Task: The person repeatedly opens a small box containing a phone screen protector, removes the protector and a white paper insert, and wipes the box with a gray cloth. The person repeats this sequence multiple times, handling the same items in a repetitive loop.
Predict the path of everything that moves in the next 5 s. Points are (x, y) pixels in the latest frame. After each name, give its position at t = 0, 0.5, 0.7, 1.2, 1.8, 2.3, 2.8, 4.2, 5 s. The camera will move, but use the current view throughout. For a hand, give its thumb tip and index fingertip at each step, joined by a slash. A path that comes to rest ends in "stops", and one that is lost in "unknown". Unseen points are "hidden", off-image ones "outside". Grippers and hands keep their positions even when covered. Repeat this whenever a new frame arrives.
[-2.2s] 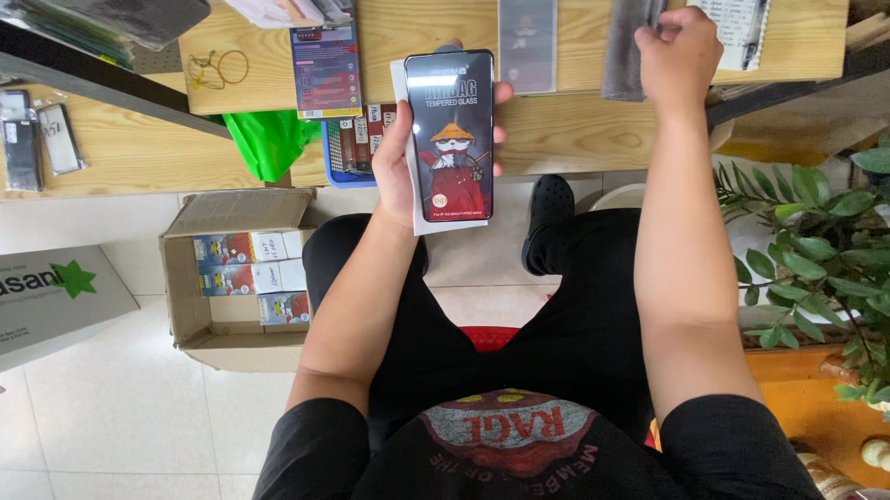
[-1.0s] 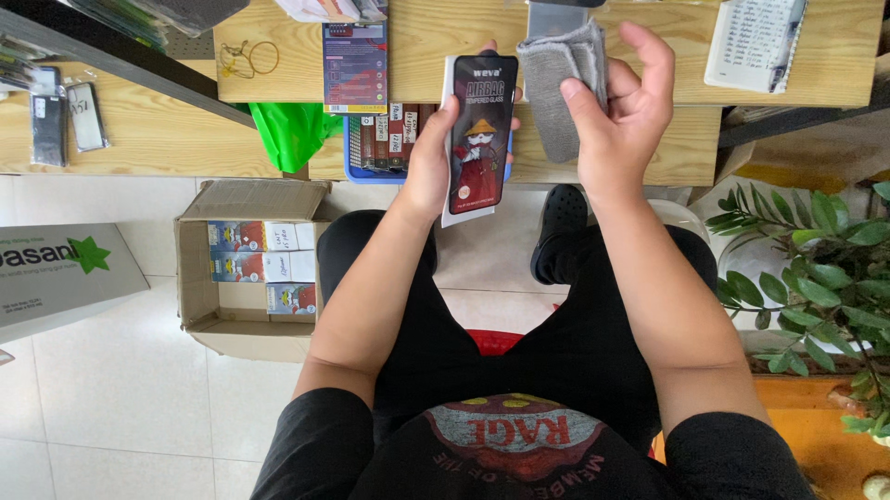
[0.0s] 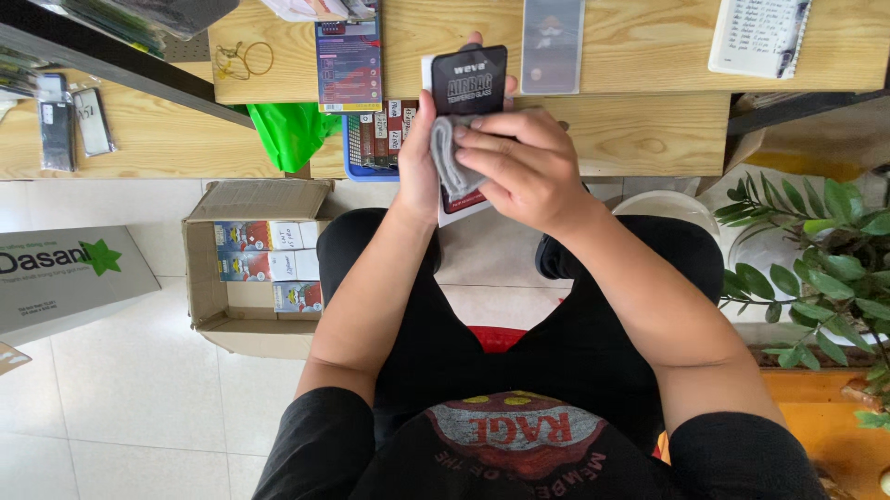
tempered glass screen protector with cartoon print: (467, 122) (426, 103) (456, 116) (495, 139) (494, 144) (455, 119) (495, 158) (428, 120) (411, 112)
white paper sleeve: (439, 174) (396, 132) (427, 147) (463, 111) (460, 103) (425, 139) (475, 104) (402, 167) (394, 169)
gray cloth: (453, 156) (478, 192) (540, 129) (547, 108) (531, 114) (484, 140) (510, 115) (439, 242) (437, 213)
left hand: (423, 92)/(472, 49) (367, 70)/(405, 17) (408, 87)/(451, 32) (464, 119)/(501, 95) (460, 113)/(505, 98) (407, 89)/(489, 73) (476, 116)/(505, 94) (365, 76)/(455, 60) (342, 79)/(424, 49)
right hand: (472, 144)/(458, 151) (470, 186)/(471, 173) (553, 86)/(552, 73) (543, 74)/(563, 67) (523, 90)/(540, 88) (484, 118)/(499, 116) (514, 95)/(519, 88) (444, 210)/(426, 216) (457, 195)/(433, 185)

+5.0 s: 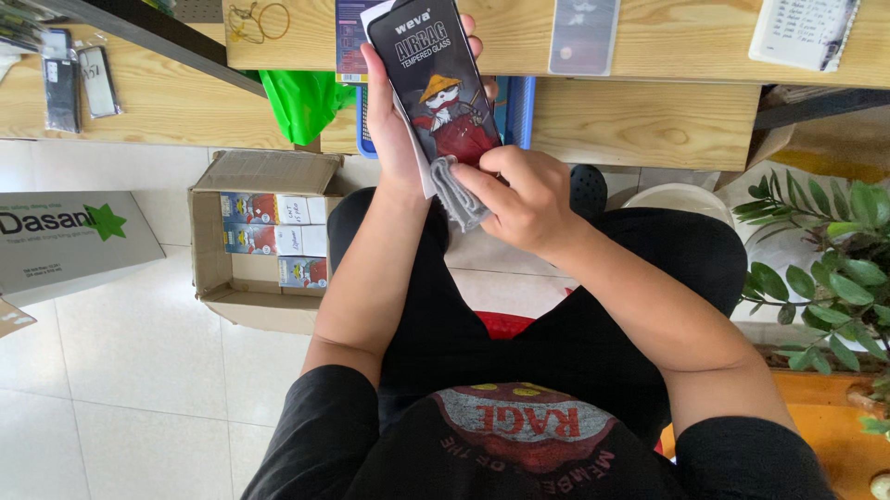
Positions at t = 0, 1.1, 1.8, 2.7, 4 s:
tempered glass screen protector with cartoon print: (437, 86) (520, 128) (496, 131) (454, 103) (500, 109)
white paper sleeve: (414, 146) (496, 79) (459, 155) (417, 154) (456, 64)
gray cloth: (458, 194) (571, 76) (486, 156) (532, 152) (482, 145)
left hand: (366, 46)/(455, 18) (490, 94)/(534, 40) (456, 65)/(526, 28) (384, 38)/(488, 28) (449, 75)/(496, 20)
right hand: (479, 177)/(454, 165) (563, 56)/(569, 44) (490, 124)/(477, 128) (535, 140)/(541, 121) (489, 124)/(485, 111)

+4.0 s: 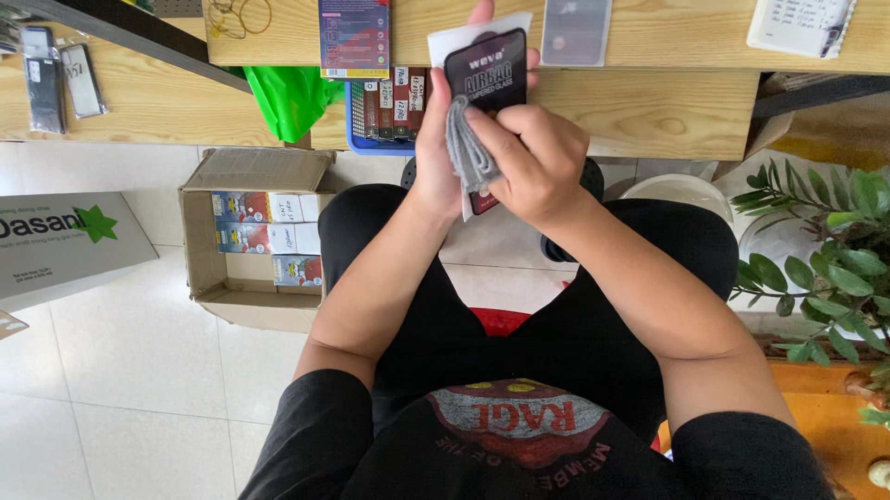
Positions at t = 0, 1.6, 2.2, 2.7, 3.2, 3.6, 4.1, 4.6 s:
tempered glass screen protector with cartoon print: (489, 106) (488, 123) (477, 122) (475, 123) (469, 109) (464, 105) (470, 114) (475, 117)
white paper sleeve: (442, 58) (444, 169) (435, 164) (435, 157) stops
gray cloth: (469, 146) hidden (666, 35) (681, 30) (697, 8) stops
left hand: (435, 71)/(484, 11) (425, 60)/(530, 54) (413, 55)/(515, 40) (414, 58)/(489, 12) (405, 46)/(482, 15) (399, 43)/(477, 3) (403, 51)/(487, 6) (412, 55)/(498, 13)
right hand: (478, 121)/(473, 108) (624, 39)/(626, 29) unknown

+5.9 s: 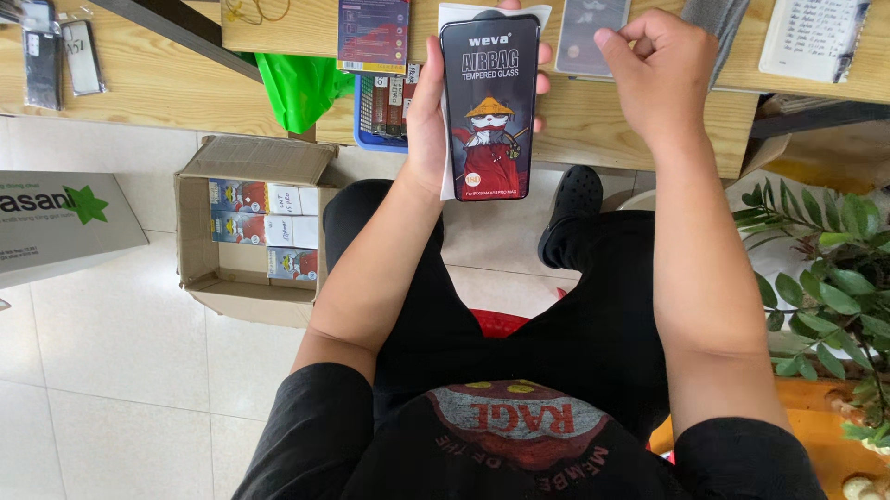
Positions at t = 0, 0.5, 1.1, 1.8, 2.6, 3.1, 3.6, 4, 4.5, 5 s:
tempered glass screen protector with cartoon print: (489, 108) (485, 107) (482, 103) (503, 122) (544, 191) (622, 144) (737, 48) (722, 62) (718, 55) (711, 62)
white paper sleeve: (446, 146) (445, 148) (443, 147) (456, 140) (489, 189) (518, 175) (541, 162) (550, 185) (561, 193) (554, 200)
left hand: (431, 39)/(514, 9) (428, 39)/(519, 23) (423, 36)/(524, 28) (451, 51)/(537, 29) (538, 115)/(587, 144) (546, 120)/(582, 134) (563, 130)/(562, 125) (566, 150)/(570, 155) (577, 160)/(587, 159) (576, 169)/(589, 154)
right hand: (601, 31)/(612, 50) (599, 36)/(610, 53) (588, 46)/(596, 56) (608, 31)/(601, 58) (611, 210)/(557, 113) (718, 132)/(641, 44) outside (884, 6)/outside outside outside

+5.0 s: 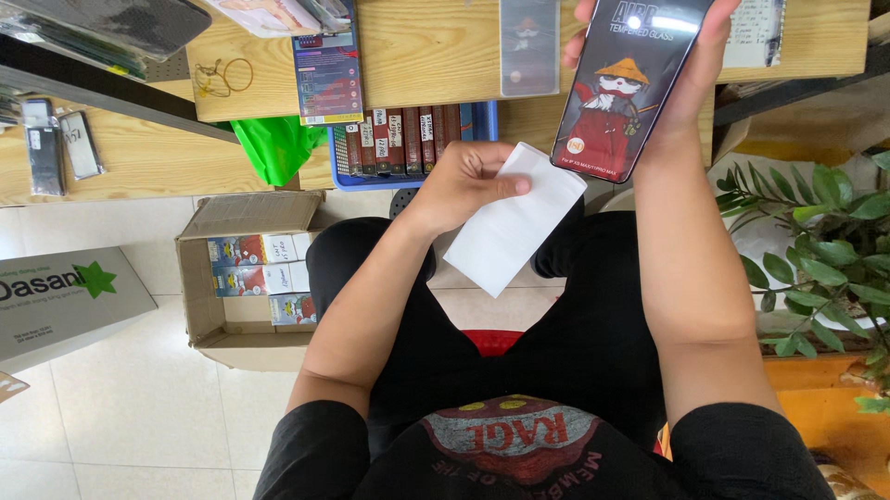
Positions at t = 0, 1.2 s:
right hand: (728, 8)/(603, 7) (700, 13)/(585, 16)

